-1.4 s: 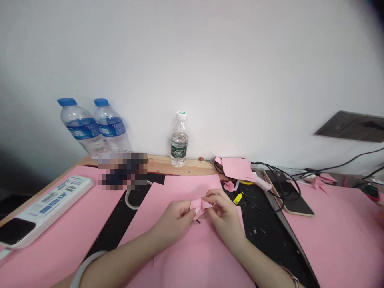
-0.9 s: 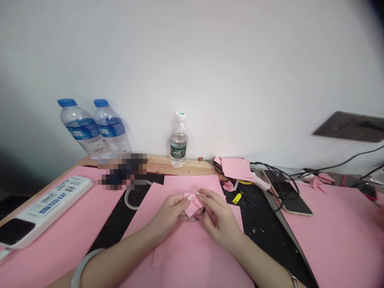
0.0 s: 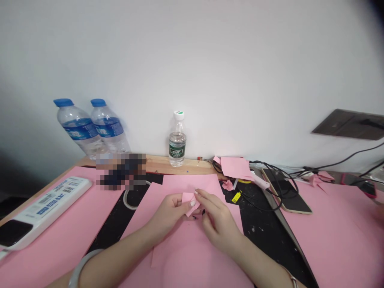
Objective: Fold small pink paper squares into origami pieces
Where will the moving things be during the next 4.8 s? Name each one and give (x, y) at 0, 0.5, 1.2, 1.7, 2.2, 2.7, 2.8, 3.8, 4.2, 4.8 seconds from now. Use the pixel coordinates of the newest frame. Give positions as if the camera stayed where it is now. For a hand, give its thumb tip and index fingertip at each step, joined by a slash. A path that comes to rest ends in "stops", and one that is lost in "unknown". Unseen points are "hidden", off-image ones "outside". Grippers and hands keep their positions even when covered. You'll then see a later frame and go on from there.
small folded pink paper: (191, 204) (195, 210) (197, 211) (198, 199) (198, 202) (195, 206) (195, 206) (196, 204) stops
left hand: (198, 203)/(201, 208) (203, 214)/(202, 218) (201, 211)/(206, 215) (194, 201)/(196, 192) (191, 205)/(200, 197) (189, 209)/(200, 199) (186, 208)/(199, 197) (192, 196)/(192, 217) (195, 201)/(191, 219) (197, 203)/(192, 218)
right hand: (206, 215)/(194, 195) (200, 202)/(207, 217) (203, 200)/(209, 214) (201, 199)/(202, 209) (199, 206)/(201, 215) (199, 212)/(199, 218) (199, 213)/(198, 219) (198, 203)/(202, 210) stops

